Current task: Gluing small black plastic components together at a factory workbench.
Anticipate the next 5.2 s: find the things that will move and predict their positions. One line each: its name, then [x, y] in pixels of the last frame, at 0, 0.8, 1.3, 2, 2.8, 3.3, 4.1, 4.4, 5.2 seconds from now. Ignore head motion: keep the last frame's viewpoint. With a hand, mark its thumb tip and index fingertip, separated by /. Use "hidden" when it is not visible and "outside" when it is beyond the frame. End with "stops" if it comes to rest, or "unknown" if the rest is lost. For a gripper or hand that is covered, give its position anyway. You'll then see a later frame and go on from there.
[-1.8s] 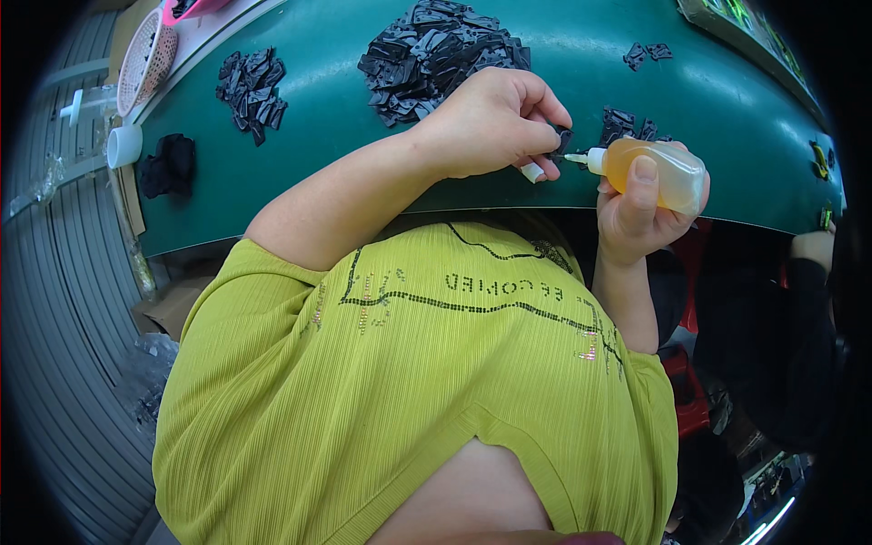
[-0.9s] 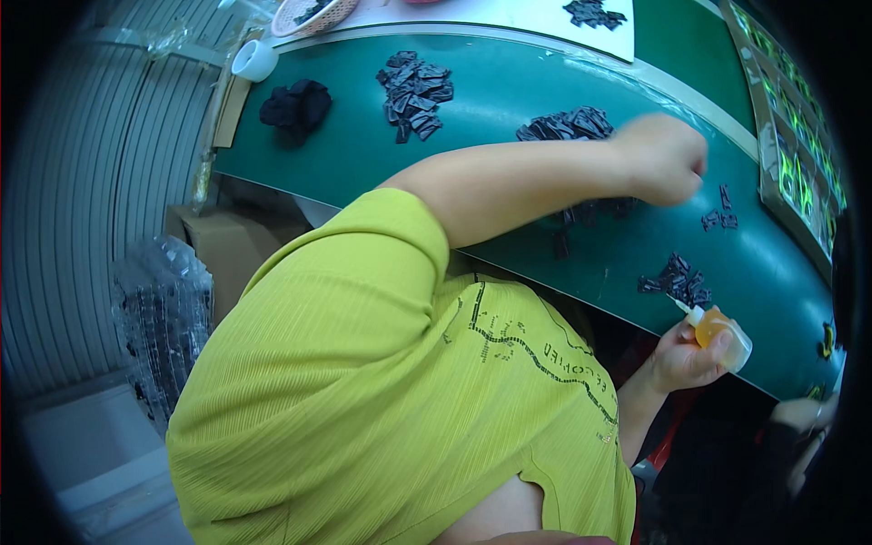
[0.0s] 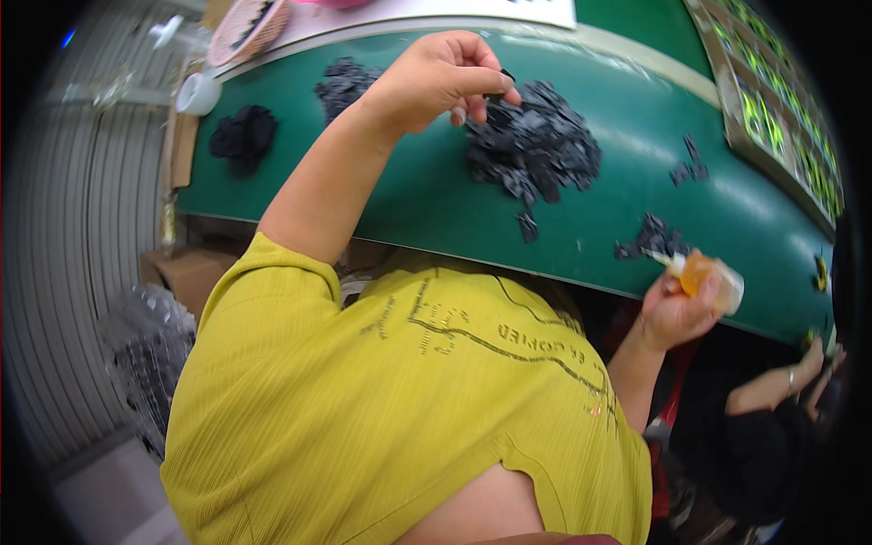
squeeze bottle of amber glue: [707, 279] [698, 269] [695, 267] [685, 270] [709, 276] [716, 276] [703, 277] [708, 275] [692, 266]
small black plastic piece: [501, 83] [624, 226] [622, 227] [620, 228] hidden hidden hidden hidden hidden
small black plastic piece: hidden hidden hidden hidden hidden hidden [531, 93] [629, 225] [621, 228]
left hand: [504, 84]/[488, 81] [622, 229]/[624, 216] unknown
right hand: [716, 278]/[716, 262] [693, 257]/[709, 260] [689, 251]/[710, 257] [679, 261]/[697, 258] [714, 274]/[716, 262] [721, 271]/[718, 260] [711, 272]/[716, 262] [712, 268]/[718, 257] [688, 251]/[705, 255]

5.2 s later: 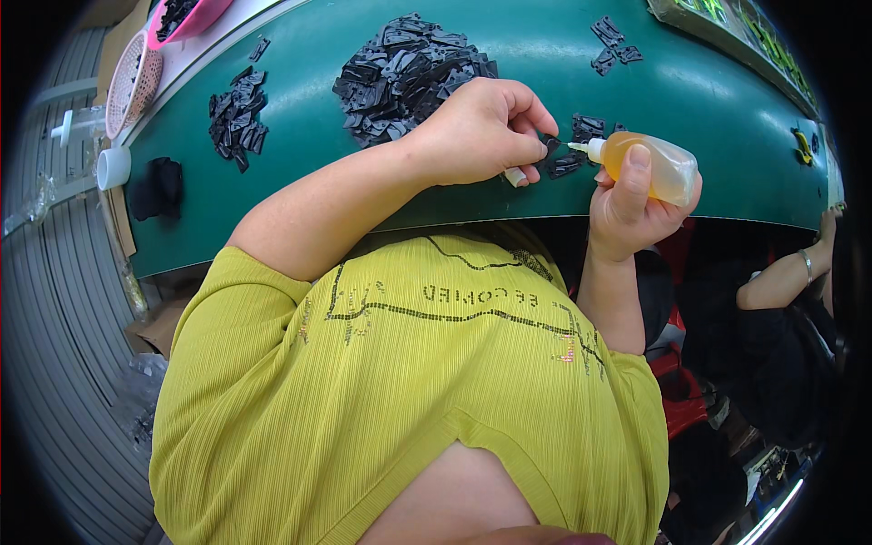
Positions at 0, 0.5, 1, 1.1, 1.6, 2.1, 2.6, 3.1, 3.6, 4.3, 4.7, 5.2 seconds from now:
squeeze bottle of amber glue: [647, 165] [642, 175] [632, 171] [633, 168] [685, 186] [686, 177] [700, 196] [700, 190] [700, 180] [658, 177] [652, 173] [666, 182]
small heap of black plastic pieces: [238, 116] [238, 116] [238, 116] [238, 116] [238, 116] [249, 102] [277, 83] [270, 97] stops
small black plastic piece: hidden hidden hidden hidden hidden hidden hidden hidden outside [550, 146] stops
left hand: [542, 149]/[546, 135] [544, 145]/[546, 132] [545, 146]/[546, 134] [545, 144]/[546, 133] [575, 44]/[569, 30] [281, 80]/[244, 47] [306, 79]/[285, 50] [285, 32]/[267, 34] [303, 7]/outside [543, 155]/[550, 142] stops
right hand: [636, 149]/[661, 149] [638, 167]/[654, 156] [616, 162]/[640, 151] [620, 157]/[643, 148] [696, 181]/[690, 163] [697, 171]/[689, 167] [706, 189]/[697, 184] [716, 188]/[698, 170] [714, 180]/[692, 159] [650, 167]/[672, 157] [641, 162]/[666, 155] [653, 173]/[673, 166]

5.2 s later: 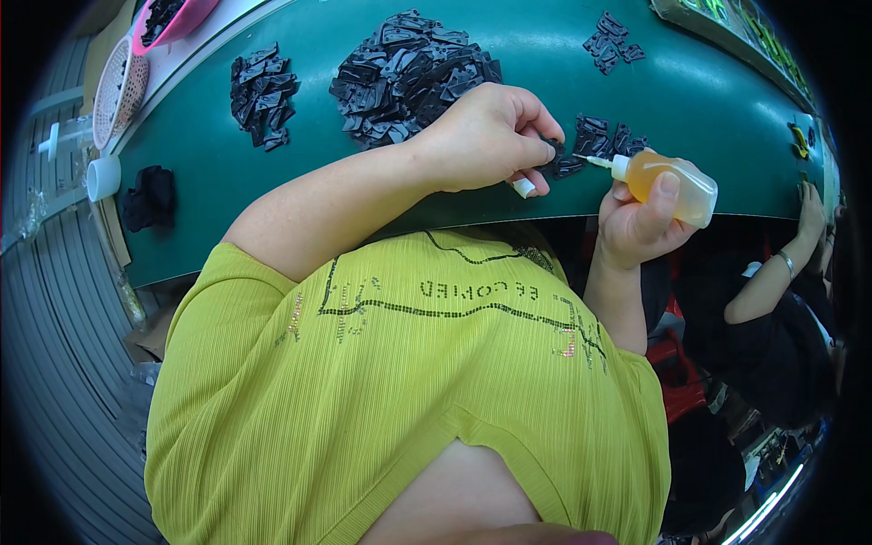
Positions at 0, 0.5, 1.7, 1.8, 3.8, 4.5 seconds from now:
squeeze bottle of amber glue: [669, 184] [643, 189] [692, 187] [692, 186] [652, 194] [671, 184]
small black plastic piece: [555, 150] [553, 152] [638, 76] stops
left hand: [551, 153]/[554, 142] [553, 150]/[554, 142] [296, 42]/[280, 32] [283, 51]/[268, 43] [544, 166]/[550, 136] [549, 157]/[554, 130]
right hand: [658, 176]/[676, 168] [632, 185]/[659, 167] [699, 181]/[691, 168] [699, 179]/[691, 166] [650, 184]/[663, 173] [665, 179]/[676, 165]

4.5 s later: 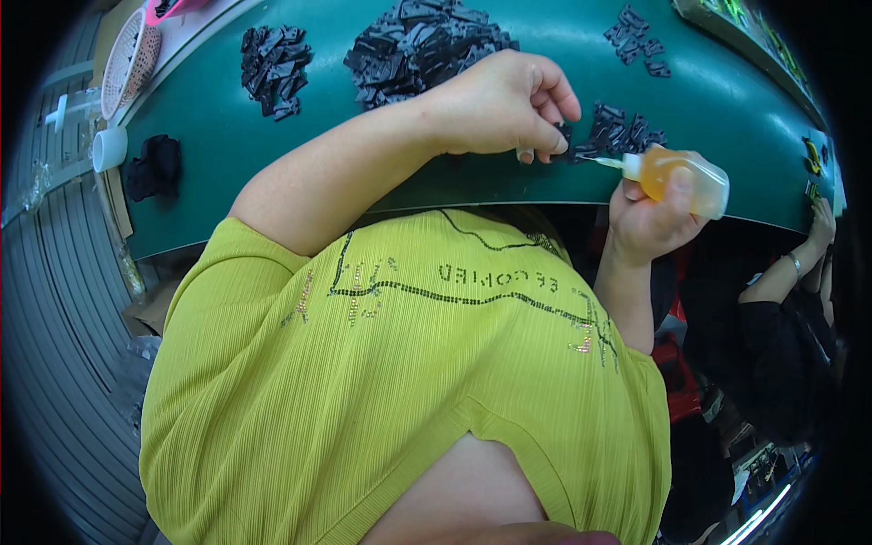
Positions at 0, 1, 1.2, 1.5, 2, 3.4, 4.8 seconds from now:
squeeze bottle of amber glue: [681, 181] [697, 181] [699, 189] [697, 179] [667, 165] [643, 160] [745, 203]
small black plastic piece: hidden hidden [268, 4] [546, 87] [564, 122] [560, 127] hidden
left hand: [560, 147]/[566, 122] [274, 33]/[260, 35] [291, 3]/outside [549, 94]/[565, 84] [566, 121]/[565, 114] [564, 119]/[560, 114] [289, 54]/[280, 38]
right hand: [675, 176]/[686, 163] [706, 176]/[698, 161] [708, 185]/[697, 167] [702, 174]/[704, 156] [653, 152]/[684, 147] [630, 149]/[662, 137] [759, 204]/[743, 185]

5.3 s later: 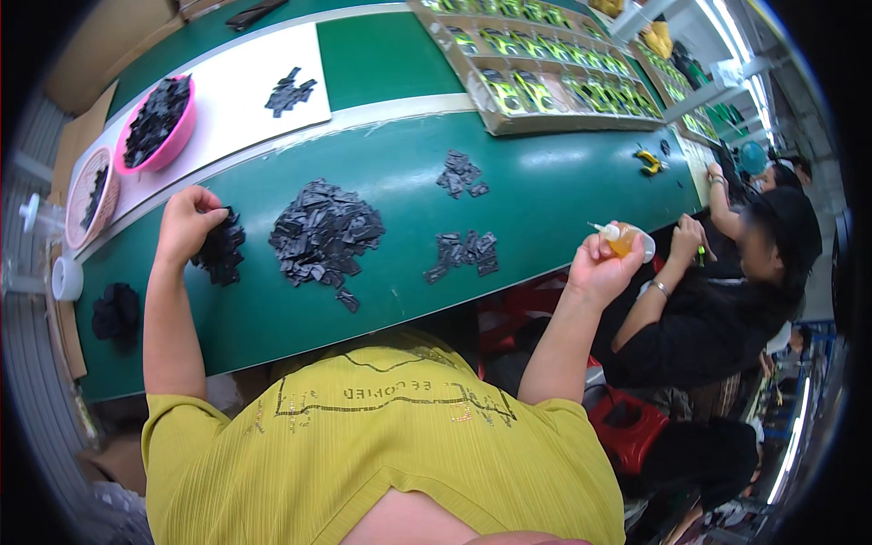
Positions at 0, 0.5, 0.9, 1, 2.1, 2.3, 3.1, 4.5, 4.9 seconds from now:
squeeze bottle of amber glue: [628, 243] [606, 218] [547, 236] [532, 247] [492, 255] [507, 254] [475, 264] [528, 258] [505, 261]
small black plastic piece: [226, 213] [201, 203] [423, 246] [427, 256] [422, 258] [421, 259] [420, 259] hidden hidden
small black plastic piece: hidden hidden hidden hidden hidden hidden hidden [242, 185] [417, 262]
left hand: [218, 214]/[211, 208] [199, 211]/[195, 205] [417, 254]/[422, 239] [421, 258]/[427, 246] [419, 262]/[421, 254] [418, 263]/[419, 254] [417, 261]/[420, 254] [245, 198]/[245, 182] [412, 269]/[414, 257]
right hand: [644, 236]/[626, 229] [622, 211]/[607, 204] [557, 228]/[542, 219] [538, 236]/[529, 225] [475, 250]/[505, 236] [496, 247]/[510, 239] [462, 260]/[489, 241] [530, 250]/[529, 237] [484, 252]/[478, 235]

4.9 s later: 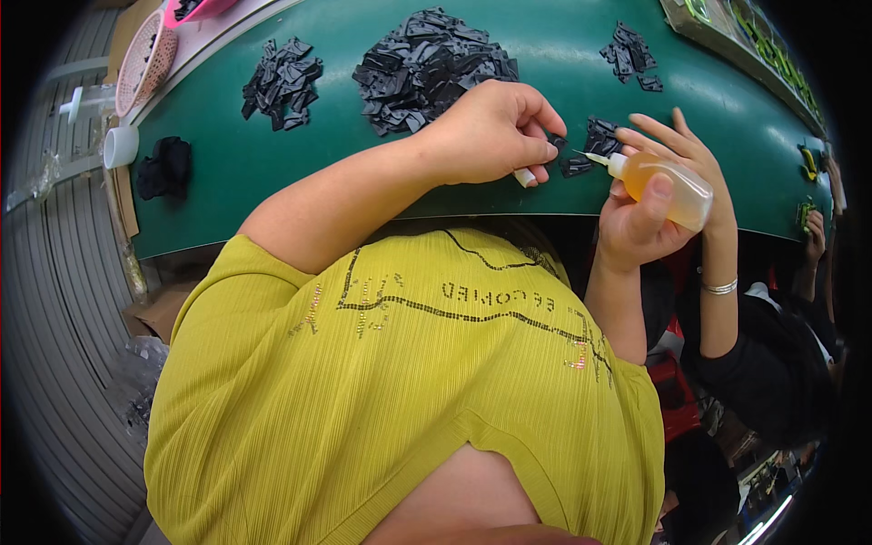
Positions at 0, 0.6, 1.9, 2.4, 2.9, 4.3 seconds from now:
squeeze bottle of amber glue: [665, 188] [652, 184] [638, 185] [683, 188] stops
left hand: [547, 150]/[552, 135] [549, 157]/[552, 144] [553, 149]/[553, 143] [621, 60]/[617, 47] [322, 39]/[293, 39] [589, 161]/[562, 159]
right hand: [645, 164]/[641, 139] [637, 171]/[671, 166] [628, 174]/[655, 161] [693, 188]/[687, 169] [678, 85]/[645, 56] [699, 188]/[687, 164]

